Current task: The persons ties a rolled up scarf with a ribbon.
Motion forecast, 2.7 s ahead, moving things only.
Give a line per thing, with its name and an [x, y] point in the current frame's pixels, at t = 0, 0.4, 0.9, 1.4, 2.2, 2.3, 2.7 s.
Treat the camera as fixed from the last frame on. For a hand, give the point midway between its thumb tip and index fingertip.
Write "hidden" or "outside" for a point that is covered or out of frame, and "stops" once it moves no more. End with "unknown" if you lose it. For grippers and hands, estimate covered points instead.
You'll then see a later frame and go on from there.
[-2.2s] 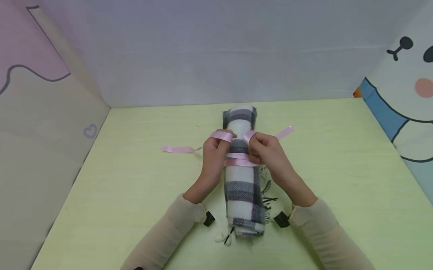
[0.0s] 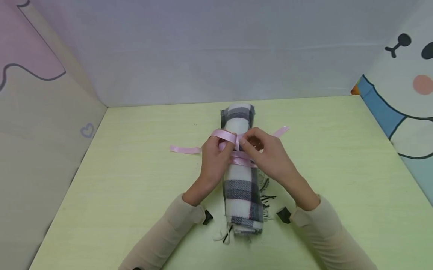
left hand: [234, 137] [237, 142] [240, 145] [239, 144] [235, 144] stops
right hand: [240, 142] [240, 137] [240, 142] [247, 139] [283, 119] [286, 118] [298, 117]

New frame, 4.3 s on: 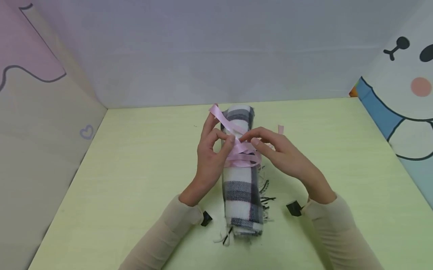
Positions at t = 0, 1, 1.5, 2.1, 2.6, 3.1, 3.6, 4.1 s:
left hand: [231, 141] [235, 139] [236, 139] [232, 133] [226, 127] [234, 129] [242, 133] [244, 137]
right hand: [247, 140] [244, 155] [247, 147] [251, 146] [253, 138] [252, 136] [248, 136] [251, 131]

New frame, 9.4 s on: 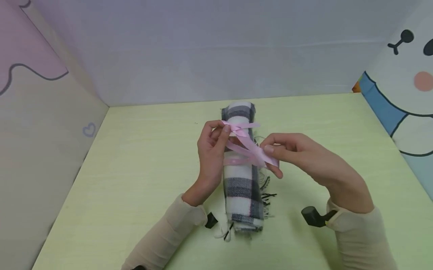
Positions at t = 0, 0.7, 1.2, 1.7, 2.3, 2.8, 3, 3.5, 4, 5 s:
left hand: [227, 127] [214, 131] [203, 122] [201, 127] [189, 131] [178, 134] [173, 143] [152, 148] [138, 143] [133, 154]
right hand: [264, 155] [286, 168] [299, 166] [310, 163] [321, 152] [326, 144] [328, 144] [339, 145] [350, 140] [361, 144]

